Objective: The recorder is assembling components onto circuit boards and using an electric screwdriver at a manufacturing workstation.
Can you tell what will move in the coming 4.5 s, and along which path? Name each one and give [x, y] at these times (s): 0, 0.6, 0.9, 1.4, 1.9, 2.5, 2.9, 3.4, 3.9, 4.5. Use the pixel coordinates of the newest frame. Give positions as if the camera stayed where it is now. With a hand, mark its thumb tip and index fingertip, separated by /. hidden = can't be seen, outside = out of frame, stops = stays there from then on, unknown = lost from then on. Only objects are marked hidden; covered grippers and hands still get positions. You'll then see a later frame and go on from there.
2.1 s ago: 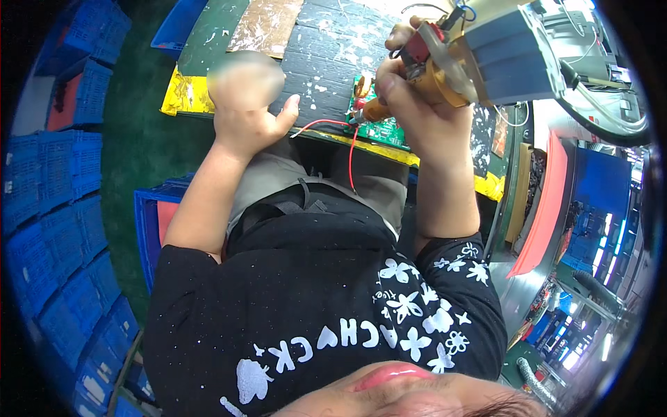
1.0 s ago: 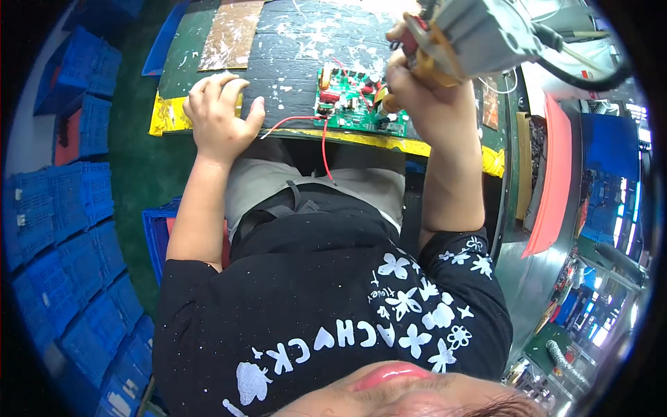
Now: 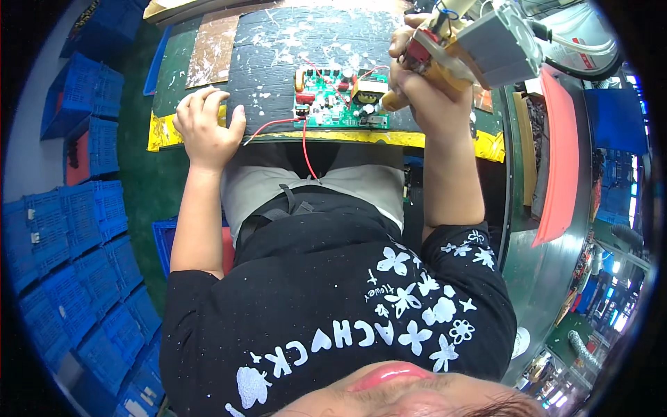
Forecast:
pneumatic glue gun with orange nozzle and grey cylinder: [453, 58] [400, 10] outside outside outside hidden hidden hidden hidden hidden
green circuit board with red wires: [342, 100] [342, 100] [342, 100] [336, 97] [429, 191] [396, 192] [392, 192] [392, 194] [394, 193] hidden
right hand: [398, 79]/[406, 23] [361, 23]/outside [342, 8]/outside [368, 88]/[377, 80] [452, 207]/[455, 206] [417, 190]/[419, 199] [413, 186]/[417, 191] [411, 187]/[417, 191] [412, 189]/[419, 192] [378, 175]/[378, 169]

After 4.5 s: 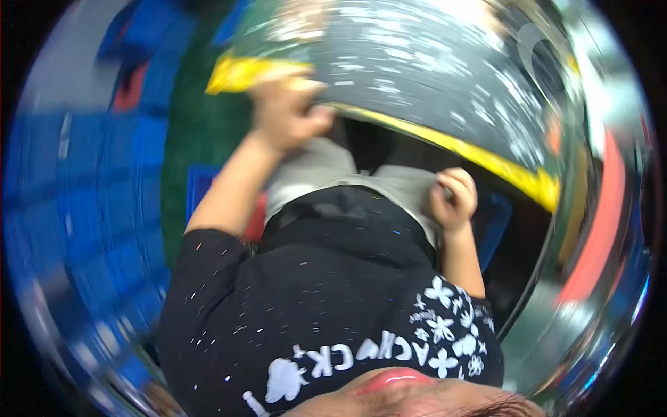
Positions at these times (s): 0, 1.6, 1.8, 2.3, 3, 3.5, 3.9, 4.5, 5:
green circuit board with red wires: hidden [242, 268] [232, 260] [251, 249] stops
left hand: [322, 112]/[318, 91] [244, 269]/[238, 268] [232, 262]/[226, 261] [271, 238]/[274, 230] [266, 265]/[283, 238] [273, 263]/[284, 238] [275, 260]/[282, 235] [277, 250]/[281, 229] [276, 241]/[280, 231]
right hand: [439, 184]/[442, 177] [414, 106]/[411, 99] [417, 106]/[413, 99] [414, 111]/[409, 103] [410, 111]/[407, 100] stops

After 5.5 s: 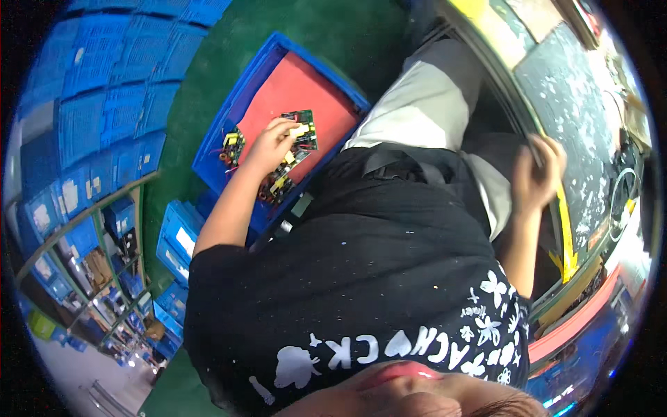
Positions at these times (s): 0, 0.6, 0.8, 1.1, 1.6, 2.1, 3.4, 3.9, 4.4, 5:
green circuit board with red wires: [287, 160] [469, 191] [530, 196] [586, 117] [561, 122] [571, 132] stops
green circuit board with red wires: [298, 130] [524, 142] [571, 186] [592, 215] stops
left hand: [292, 140]/[296, 128] [498, 167]/[535, 151] [568, 175]/[575, 170] [619, 135]/[605, 117] [588, 178]/[593, 156] [536, 106]/[549, 84] [546, 135]/[556, 88] [548, 131]/[558, 92] stops
right hand: [520, 145]/[526, 132] [518, 165]/[516, 136] [568, 212]/[574, 192] [594, 232]/[599, 218] [621, 207]/[628, 201] unknown

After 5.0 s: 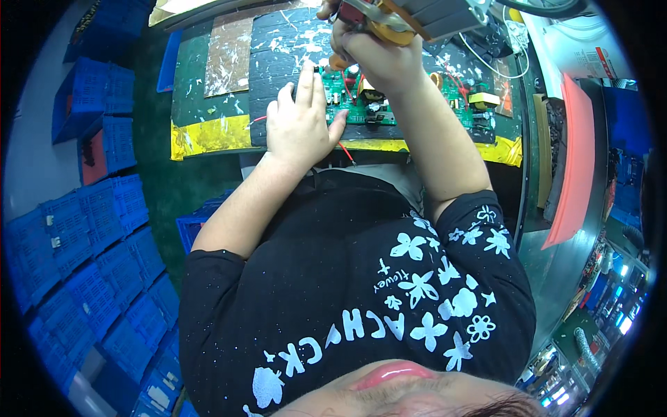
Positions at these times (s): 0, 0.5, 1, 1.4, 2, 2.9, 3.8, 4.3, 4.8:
pneumatic glue gun with orange nozzle and grey cylinder: [398, 15] [398, 15] [400, 12] [406, 14] [422, 37] [433, 52] [430, 61] [428, 68] [378, 39]
left hand: [341, 114]/[316, 77] [318, 117]/[294, 84] [320, 116]/[301, 81] [321, 116]/[303, 81] [317, 118]/[310, 96] [310, 98]/[299, 93] [291, 101]/[286, 99] [293, 103]/[287, 98] [291, 108]/[286, 103]
right hand: [335, 33]/[322, 17] [334, 42]/[321, 23] [330, 34]/[316, 15] [341, 36]/[337, 10] [362, 65]/[346, 16] [374, 72]/[363, 32] [368, 85]/[353, 39] [365, 93]/[350, 43] [315, 70]/[307, 38]

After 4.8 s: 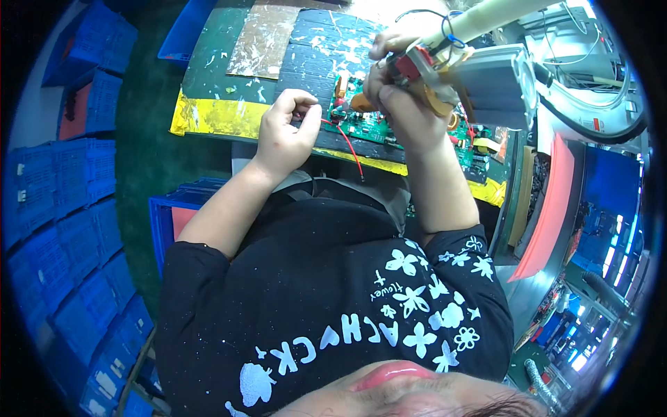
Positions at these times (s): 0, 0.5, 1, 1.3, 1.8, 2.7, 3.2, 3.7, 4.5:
pneumatic glue gun with orange nozzle and grey cylinder: [450, 81] [444, 77] [407, 50] [411, 60] [414, 61] [443, 77] [460, 78] [476, 86] [470, 59]
right hand: [379, 85]/[386, 53] [375, 88]/[377, 43] [338, 79]/[335, 33] [344, 83]/[343, 38] [347, 83]/[347, 38] [382, 86]/[387, 50] [402, 81]/[409, 46] [415, 83]/[419, 49] [422, 62]/[426, 35]

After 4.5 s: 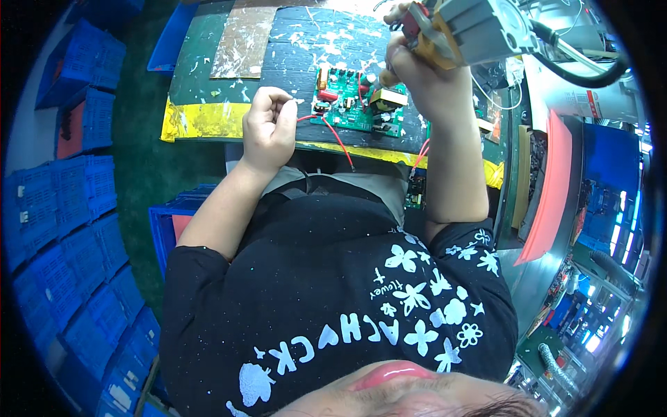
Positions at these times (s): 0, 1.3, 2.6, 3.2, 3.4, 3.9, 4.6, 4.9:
pneumatic glue gun with orange nozzle and grey cylinder: [446, 35] [437, 21] [445, 20] [442, 12] [448, 15] [481, 96] [481, 105] [486, 102]
right hand: [397, 45]/[398, 17] [382, 37]/[381, 8] [394, 41]/[393, 9] [390, 35]/[390, 16] [396, 33]/[397, 9] [414, 92]/[431, 47] [418, 95]/[428, 64] [427, 103]/[436, 68]

